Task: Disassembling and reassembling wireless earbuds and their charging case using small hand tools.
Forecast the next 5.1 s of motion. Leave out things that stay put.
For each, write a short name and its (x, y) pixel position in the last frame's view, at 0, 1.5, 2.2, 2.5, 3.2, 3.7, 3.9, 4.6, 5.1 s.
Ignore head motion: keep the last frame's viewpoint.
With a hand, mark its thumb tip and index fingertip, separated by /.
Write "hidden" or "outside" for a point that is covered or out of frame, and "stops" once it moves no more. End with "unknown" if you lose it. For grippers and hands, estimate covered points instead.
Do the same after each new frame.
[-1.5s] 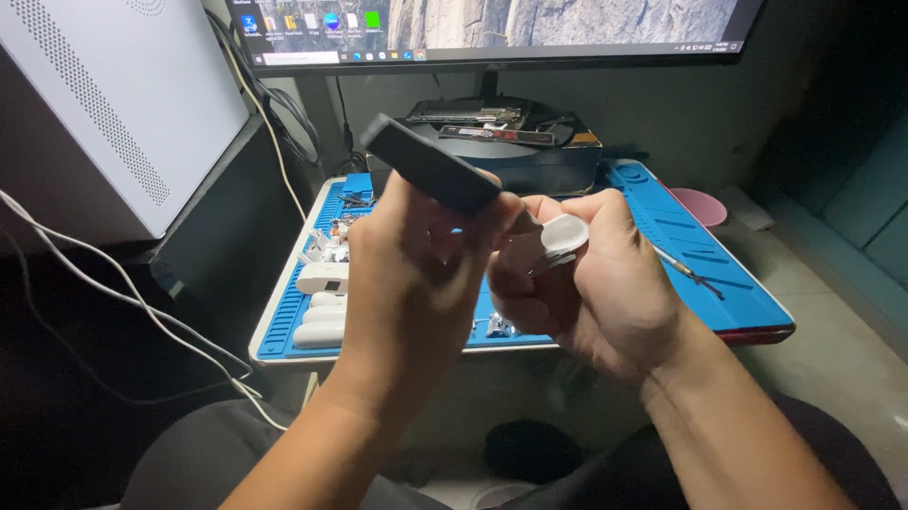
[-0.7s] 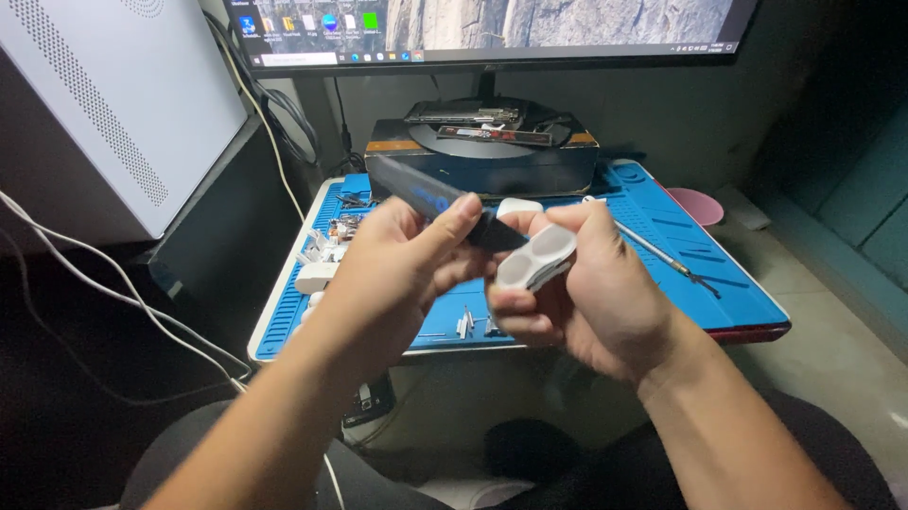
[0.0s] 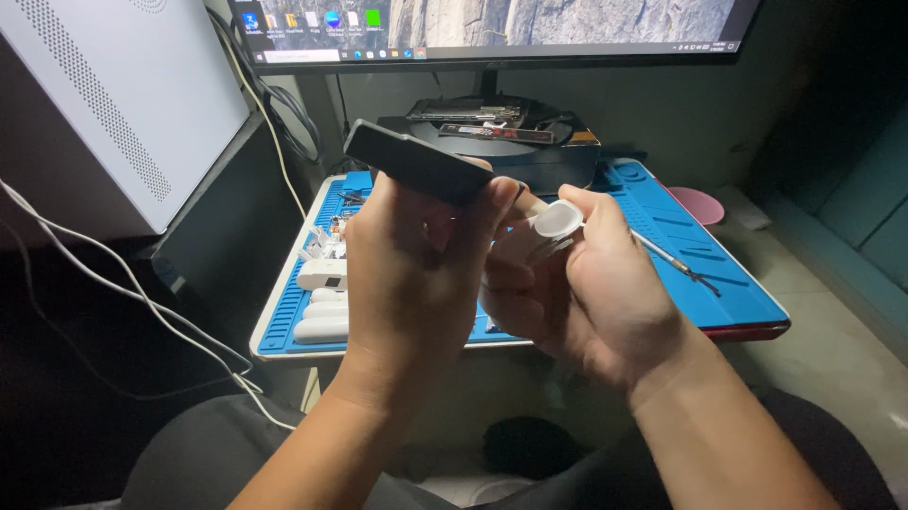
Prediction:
black iFixit pry tool: (437, 170) (461, 228) (462, 217) (468, 215) (450, 210) (490, 155) (512, 172) (460, 154) (464, 153)
white earbud case lid: (542, 232) (549, 249) (549, 251) (544, 250) (528, 212) (519, 234) (525, 250) stops
left hand: (505, 190)/(479, 188) (523, 222)/(498, 241) (495, 203)/(515, 208) (497, 200)/(503, 229) (491, 198)/(521, 246) (513, 237)/(480, 228) (505, 264)/(475, 237) (513, 239)/(457, 222) (510, 241)/(453, 219)
right hand: (551, 193)/(487, 185) (563, 216)/(533, 258) (566, 206)/(462, 197) (555, 198)/(456, 192) (553, 197)/(524, 189) (586, 186)/(476, 230) (557, 196)/(481, 261) (541, 205)/(489, 263) (534, 211)/(492, 263)

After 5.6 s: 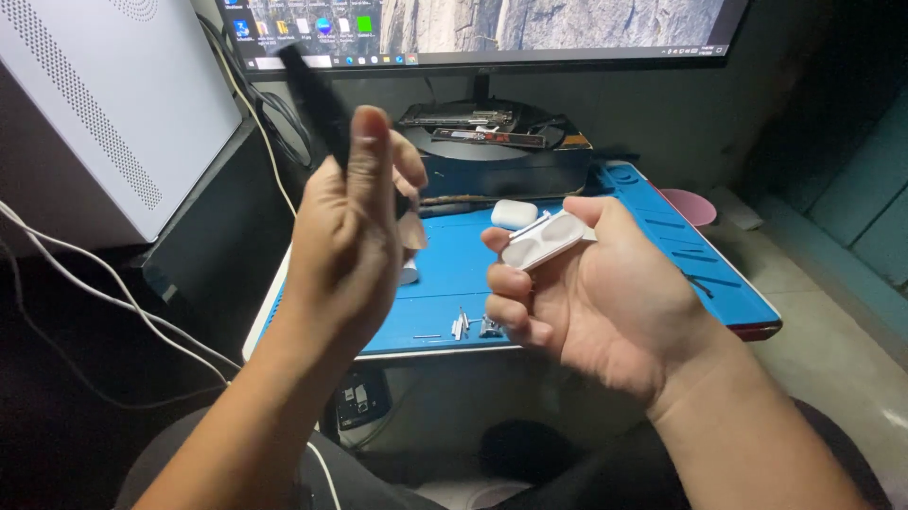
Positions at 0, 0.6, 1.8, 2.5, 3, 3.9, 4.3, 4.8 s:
black iFixit pry tool: (340, 139) (423, 201) (451, 221) (449, 233) (445, 220) (455, 223) (447, 218) (360, 188)
white earbud case lid: (546, 239) (546, 243) (553, 233) (537, 267) (539, 273) (544, 269) (539, 274) (545, 229)
left hand: (361, 126)/(420, 188) (525, 209)/(485, 206) (545, 207)/(503, 214) (528, 232)/(489, 241) (523, 223)/(479, 238) (540, 221)/(493, 237) (531, 222)/(480, 238) (441, 165)/(427, 168)
right hand: (561, 204)/(490, 242) (557, 201)/(518, 244) (558, 194)/(526, 222) (545, 233)/(538, 268) (547, 234)/(519, 292) (552, 234)/(523, 243) (545, 244)/(538, 263) (571, 202)/(491, 209)

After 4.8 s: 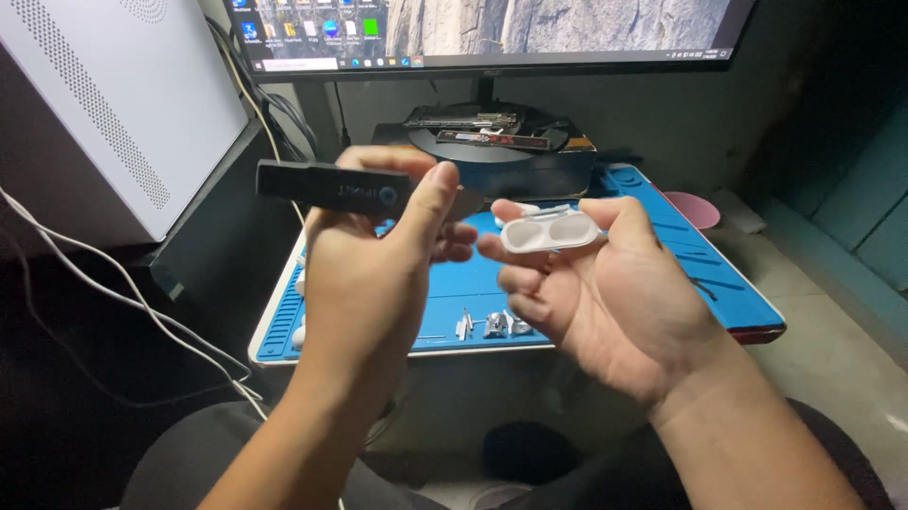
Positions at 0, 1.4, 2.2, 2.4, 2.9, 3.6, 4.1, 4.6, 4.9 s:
black iFixit pry tool: (369, 191) (499, 222) (501, 229) (459, 205) (408, 162) (388, 189) (387, 182) (405, 188) (406, 187)
white earbud case lid: (550, 232) (519, 265) (530, 258) (528, 261) (529, 260) (520, 260) (531, 245) (539, 247) (539, 246)
left hand: (449, 169)/(434, 171) (494, 265)/(458, 279) (503, 261)/(469, 270) (484, 203)/(495, 246) (436, 170)/(469, 222) (410, 167)/(436, 183) (444, 196)/(417, 178) (460, 214)/(441, 207) (468, 216)/(445, 207)
right hand: (576, 205)/(497, 212) (509, 238)/(476, 277) (547, 231)/(492, 266) (553, 226)/(474, 242) (557, 214)/(498, 253) (549, 216)/(484, 253) (556, 209)/(485, 248) (559, 208)/(489, 225) (558, 207)/(496, 223)

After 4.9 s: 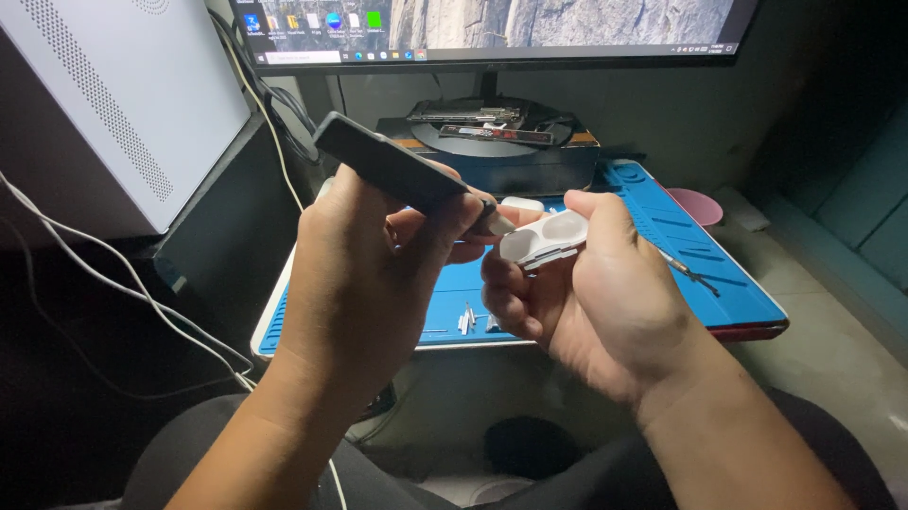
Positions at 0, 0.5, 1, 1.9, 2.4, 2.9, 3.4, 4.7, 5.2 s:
black iFixit pry tool: (414, 176) (417, 202) (429, 216) (445, 211) (446, 206) (462, 188) (456, 196) (465, 203) (370, 163)
white earbud case lid: (545, 238) (548, 248) (544, 257) (548, 243) (546, 254) (552, 249) (544, 249) (529, 244) (559, 209)
left hand: (476, 205)/(453, 196) (469, 216)/(452, 198) (464, 216)/(486, 229) (509, 211)/(478, 224) (507, 216)/(457, 231) (528, 210)/(493, 214) (500, 189)/(511, 187) (478, 184)/(490, 204) (407, 148)/(419, 153)
right hand: (565, 199)/(502, 214) (577, 200)/(501, 223) (572, 202)/(494, 232) (566, 203)/(503, 218) (562, 214)/(521, 255) (568, 211)/(544, 237) (565, 198)/(520, 260) (545, 150)/(484, 285) (587, 167)/(491, 194)

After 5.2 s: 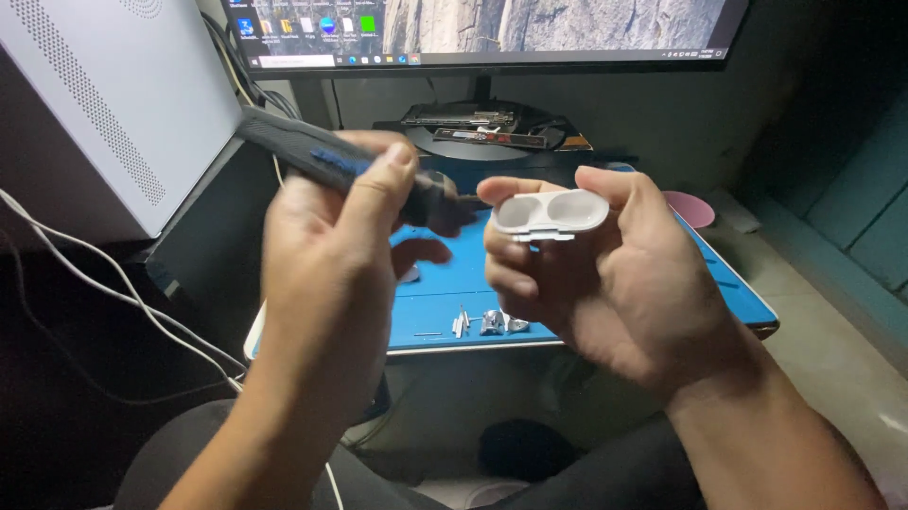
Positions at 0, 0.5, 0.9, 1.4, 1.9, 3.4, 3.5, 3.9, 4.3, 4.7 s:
black iFixit pry tool: (362, 170) (408, 217) (419, 175) (332, 168) (403, 193) (448, 268) (444, 268) (353, 210) (371, 198) (394, 204)
white earbud case lid: (550, 214) (529, 220) (501, 237) (514, 242) (512, 239) (528, 221) (524, 224) (529, 225) (523, 240) (517, 262)
left hand: (399, 155)/(411, 159) (501, 234)/(441, 258) (483, 258)/(420, 263) (368, 124)/(409, 166) (481, 184)/(479, 181) (517, 222)/(503, 239) (514, 220)/(495, 238) (401, 167)/(419, 200) (449, 183)/(439, 182) (471, 193)/(460, 196)
right hand: (577, 173)/(483, 200) (538, 217)/(543, 165) (521, 235)/(495, 195) (520, 234)/(507, 216) (520, 232)/(502, 202) (508, 233)/(493, 208) (502, 231)/(490, 206) (544, 221)/(522, 185) (533, 230)/(507, 192) (529, 249)/(490, 214)

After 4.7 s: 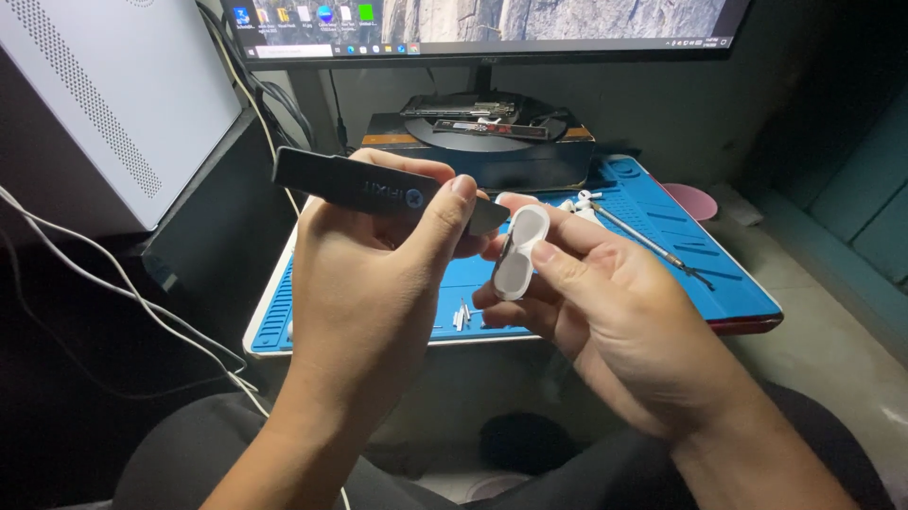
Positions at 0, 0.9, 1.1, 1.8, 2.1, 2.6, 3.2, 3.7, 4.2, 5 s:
black iFixit pry tool: (393, 191) (401, 188) (414, 192) (407, 208) (396, 228) (397, 227) (396, 216) (401, 203) (404, 196) (419, 229)
white earbud case lid: (519, 252) (517, 251) (509, 254) (508, 257) (506, 262) (510, 262) (509, 260) (509, 275) (512, 269) (518, 266)
left hand: (472, 179)/(461, 184) (474, 184)/(459, 193) (481, 192)/(463, 201) (474, 198)/(456, 201) (465, 204)/(446, 210) (460, 210)/(442, 204) (448, 199)/(444, 191) (469, 206)/(459, 207) (457, 192)/(452, 192) (451, 210)/(458, 218)
right hand: (532, 238)/(492, 204) (525, 239)/(482, 203) (513, 238)/(486, 208) (517, 245)/(487, 210) (510, 250)/(478, 213) (519, 248)/(480, 215) (521, 244)/(475, 212) (517, 258)/(468, 225) (520, 247)/(468, 217) (535, 244)/(469, 214)

